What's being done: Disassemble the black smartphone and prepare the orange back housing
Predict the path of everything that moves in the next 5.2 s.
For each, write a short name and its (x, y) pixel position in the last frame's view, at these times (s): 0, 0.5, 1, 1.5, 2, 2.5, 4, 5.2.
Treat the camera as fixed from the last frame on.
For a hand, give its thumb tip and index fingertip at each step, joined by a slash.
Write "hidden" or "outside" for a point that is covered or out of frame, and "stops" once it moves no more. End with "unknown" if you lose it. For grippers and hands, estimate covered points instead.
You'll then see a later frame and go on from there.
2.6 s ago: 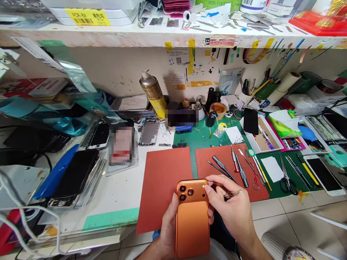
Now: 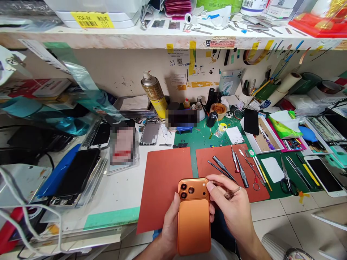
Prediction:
orange phone back housing: (194, 216) (195, 217) (194, 216) (194, 216) (186, 207) (184, 203) (183, 202) (189, 210)
thin metal pry tool: (232, 194) (234, 195) (233, 194) (233, 194) (258, 198) (286, 176) (275, 176) (275, 176)
left hand: (179, 191)/(210, 199) (178, 194)/(210, 201) (177, 193)/(209, 201) (177, 191)/(209, 198) (171, 186)/(197, 188) (181, 193)/(193, 186) (203, 207)/(203, 186) (172, 185)/(191, 189)
right hand: (208, 183)/(203, 181) (206, 189)/(204, 182) (206, 187)/(204, 182) (206, 188)/(204, 181) (254, 194)/(243, 197) (289, 182)/(280, 174) (212, 202)/(205, 197) (217, 195)/(210, 190)

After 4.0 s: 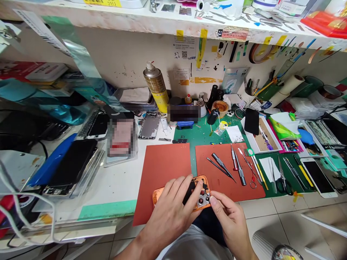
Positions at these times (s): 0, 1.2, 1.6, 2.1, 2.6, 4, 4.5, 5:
orange phone back housing: (182, 196) (187, 205) (192, 196) (193, 193) (191, 200) (204, 211) (201, 204) (203, 204)
left hand: (201, 202)/(202, 182) (171, 179)/(189, 184) (183, 185)/(204, 202) (181, 185)/(196, 183) (189, 195)/(193, 192) (191, 225)/(204, 213) unknown
right hand: (210, 197)/(203, 192) (216, 190)/(208, 186) (223, 190)/(218, 186) (206, 206)/(201, 203) (203, 201)/(197, 191) (208, 213)/(200, 207) (203, 212)/(197, 206) (202, 211)/(196, 207)

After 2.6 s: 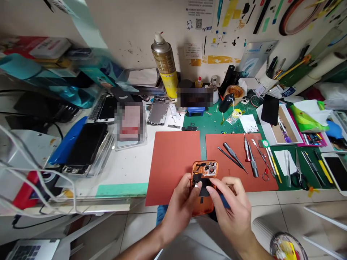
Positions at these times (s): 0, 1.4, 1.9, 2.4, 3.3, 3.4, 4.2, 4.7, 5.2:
orange phone back housing: (203, 188) (217, 200) (215, 193) (216, 192) (215, 191) (215, 191) (214, 189) stops
left hand: (201, 182)/(205, 180) (203, 211)/(218, 201) unknown
right hand: (216, 190)/(210, 180) (222, 202)/(213, 195) (217, 200)/(211, 194) (216, 199)/(210, 195) (216, 199)/(212, 194) (217, 198)/(211, 196) (215, 197)/(209, 195) stops

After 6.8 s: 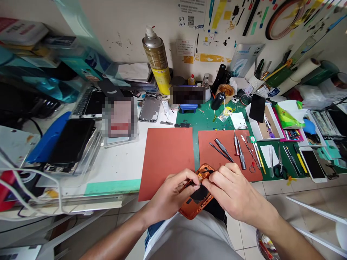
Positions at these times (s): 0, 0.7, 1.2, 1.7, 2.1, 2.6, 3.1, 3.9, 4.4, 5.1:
orange phone back housing: (199, 193) (198, 194) (198, 193) (200, 191) (201, 190) (202, 190) (202, 190) (202, 187) stops
left hand: (198, 185)/(197, 188) (197, 187)/(197, 191) (196, 187)/(199, 190) (200, 188)/(200, 184) (203, 185)/(198, 180) (203, 181)/(199, 178) (203, 180)/(199, 177) (202, 183)/(208, 182) (202, 188)/(209, 186) (201, 185)/(209, 182)
right hand: (212, 184)/(203, 182) (212, 185)/(205, 188) (212, 185)/(205, 188) (210, 181)/(209, 191) (213, 181)/(207, 188) (212, 181)/(209, 191) (210, 180)/(207, 187) (213, 177)/(210, 184) stops

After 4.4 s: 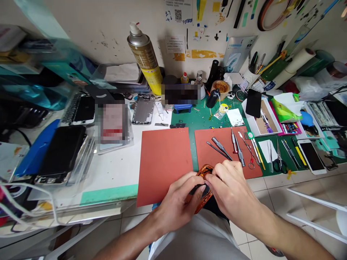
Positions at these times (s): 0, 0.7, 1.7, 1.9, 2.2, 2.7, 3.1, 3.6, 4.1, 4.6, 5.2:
small blue protective film: hidden hidden (201, 178) (201, 177) (201, 177) hidden hidden hidden (236, 168) (249, 170) (249, 165)
left hand: (201, 190)/(207, 188) (199, 187)/(207, 183) (198, 188)/(204, 188) (198, 188)/(203, 190) (198, 188)/(204, 187) (198, 185)/(203, 182) (197, 186)/(202, 184) (197, 186)/(203, 186) (195, 179)/(193, 165) (195, 174)/(190, 161) (195, 167)/(193, 161)
right hand: (213, 178)/(208, 185) (211, 176)/(207, 184) (212, 177)/(211, 189) (211, 177)/(209, 190) (211, 178)/(209, 189) (211, 176)/(207, 185) (209, 176)/(206, 185) (210, 178)/(207, 188) (239, 173)/(237, 174) (248, 175)/(249, 171) (251, 166)/(252, 165)

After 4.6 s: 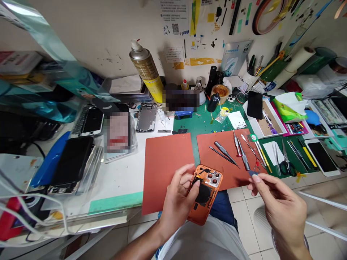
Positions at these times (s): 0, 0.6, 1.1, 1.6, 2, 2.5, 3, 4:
orange phone back housing: (203, 194) (200, 192) (199, 193) (195, 193) (193, 193) (199, 188) (202, 187) (239, 164)
small blue protective film: (253, 174) (254, 169) (259, 164) hidden hidden hidden hidden hidden
left hand: (198, 180)/(192, 167) (198, 173)/(196, 167) (198, 174)/(192, 170) (191, 175)/(187, 170) (183, 175)/(186, 171) (185, 176)/(190, 170) (188, 173)/(192, 165) unknown
right hand: (253, 179)/(254, 175) (256, 170)/(257, 168) (261, 164)/(258, 164) (271, 151)/(266, 150) (222, 135)/(215, 134) (214, 197)/(210, 189) (215, 194)/(213, 186) (234, 178)/(260, 164)

